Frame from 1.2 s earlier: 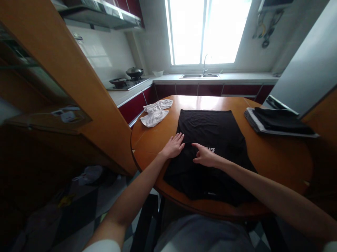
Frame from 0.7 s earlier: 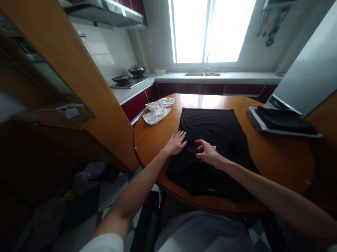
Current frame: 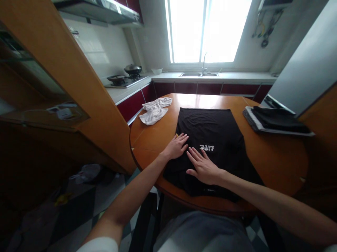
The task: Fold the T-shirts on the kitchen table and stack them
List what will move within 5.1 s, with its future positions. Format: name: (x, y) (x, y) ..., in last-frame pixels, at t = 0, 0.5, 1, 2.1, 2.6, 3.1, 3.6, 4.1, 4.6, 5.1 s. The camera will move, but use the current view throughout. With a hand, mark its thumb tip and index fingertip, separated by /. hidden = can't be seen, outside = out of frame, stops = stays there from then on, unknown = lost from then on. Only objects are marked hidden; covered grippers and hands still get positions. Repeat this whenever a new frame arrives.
left hand: (188, 145)/(190, 137) (189, 139)/(191, 137) (192, 141)/(196, 134) (191, 139)/(195, 131) (196, 148)/(191, 136) (200, 149)/(198, 142) (193, 155)/(194, 157) (194, 161)/(197, 152) (192, 157)/(194, 157) (193, 156)/(194, 152)
right hand: (186, 172)/(186, 153) (184, 185)/(184, 163) (187, 183)/(187, 162) (244, 160)/(239, 150) (226, 154)/(227, 143) stops

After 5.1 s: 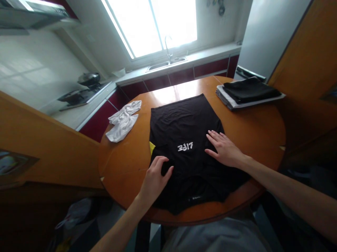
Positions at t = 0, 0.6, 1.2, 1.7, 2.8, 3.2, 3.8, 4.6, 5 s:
left hand: (170, 165)/(170, 161) (165, 162)/(164, 161) (173, 171)/(175, 158) (178, 171)/(176, 153) (164, 150)/(162, 140) (172, 162)/(171, 148) (160, 207)/(163, 200) (145, 204)/(160, 198) (150, 202)/(158, 199)
right hand: (205, 150)/(206, 135) (205, 150)/(206, 135) (206, 150)/(206, 135) (206, 150)/(206, 136) (206, 149)/(205, 135) (208, 149)/(205, 136) (233, 187)/(226, 184) (243, 178)/(232, 179) (243, 175)/(234, 175)

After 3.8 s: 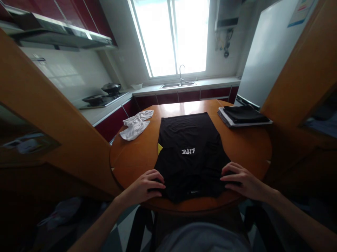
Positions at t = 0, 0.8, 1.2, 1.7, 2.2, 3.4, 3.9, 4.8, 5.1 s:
black T-shirt with white and yellow print: (189, 151) (188, 152) (188, 152) (187, 142) (188, 133) stops
left hand: (163, 194)/(166, 190) (151, 190)/(164, 187) (155, 189)/(162, 188) (160, 155)/(162, 155) (164, 129)/(164, 131) (160, 151)/(159, 153) (161, 151)/(159, 152) (182, 137)/(181, 133) (183, 138)/(181, 132)
right hand: (226, 186)/(221, 183) (234, 180)/(226, 180) (234, 176)/(228, 176) (223, 148)/(222, 147) (209, 126)/(209, 126) (219, 143)/(221, 147) (221, 141)/(222, 144) (188, 138)/(188, 132) (190, 136)/(192, 129)

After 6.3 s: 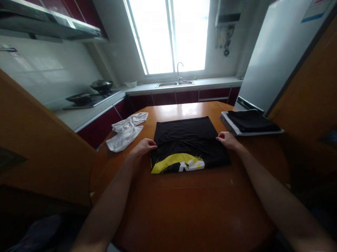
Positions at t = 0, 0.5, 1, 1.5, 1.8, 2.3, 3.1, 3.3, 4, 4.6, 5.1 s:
left hand: (159, 147)/(157, 147) (160, 146)/(157, 147) (164, 142)/(164, 142) (178, 147)/(179, 140) (185, 155)/(185, 145) (187, 154)/(186, 144) (174, 149)/(172, 140) (174, 149)/(172, 140) (186, 157)/(186, 146) (185, 156)/(186, 146) (155, 179)/(164, 170)
right hand: (216, 138)/(218, 140) (216, 136)/(218, 139) (212, 135)/(212, 136) (200, 139)/(199, 134) (193, 148)/(195, 139) (205, 137)/(206, 130) (202, 142)/(204, 135) (203, 142)/(205, 135) (189, 154)/(187, 143) (195, 148)/(193, 141) (220, 164)/(212, 156)

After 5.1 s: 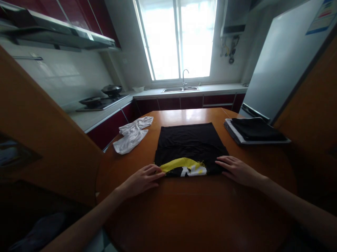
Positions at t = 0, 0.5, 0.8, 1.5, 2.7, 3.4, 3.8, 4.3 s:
black T-shirt with white and yellow print: (190, 148) (190, 149) (189, 151) (183, 198) (183, 176) (185, 179) stops
left hand: (157, 183)/(167, 175) (156, 175)/(166, 171) (154, 176)/(161, 174) (117, 218)/(124, 215) (152, 158)/(152, 156) (185, 173)/(184, 162) (181, 167)/(181, 157) (176, 172)/(173, 160)
right hand: (223, 172)/(215, 163) (229, 168)/(220, 167) (229, 169)/(223, 168) (249, 207)/(244, 210) (210, 149)/(210, 148) (194, 166)/(196, 154) (203, 154)/(206, 143) (189, 163)/(191, 152)

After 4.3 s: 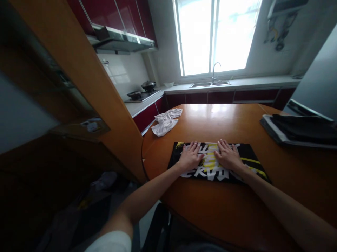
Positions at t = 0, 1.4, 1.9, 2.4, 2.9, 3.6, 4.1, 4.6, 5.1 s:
left hand: (204, 155)/(201, 145) (210, 149)/(211, 141) (212, 152)/(213, 143) (225, 165)/(223, 152) (225, 163)/(224, 153) (230, 153)/(230, 141) (226, 154)/(230, 148) (222, 157)/(223, 150) (184, 143)/(182, 139)
right hand: (216, 150)/(219, 142) (220, 148)/(217, 138) (223, 149)/(224, 141) (251, 142)/(252, 146) unknown

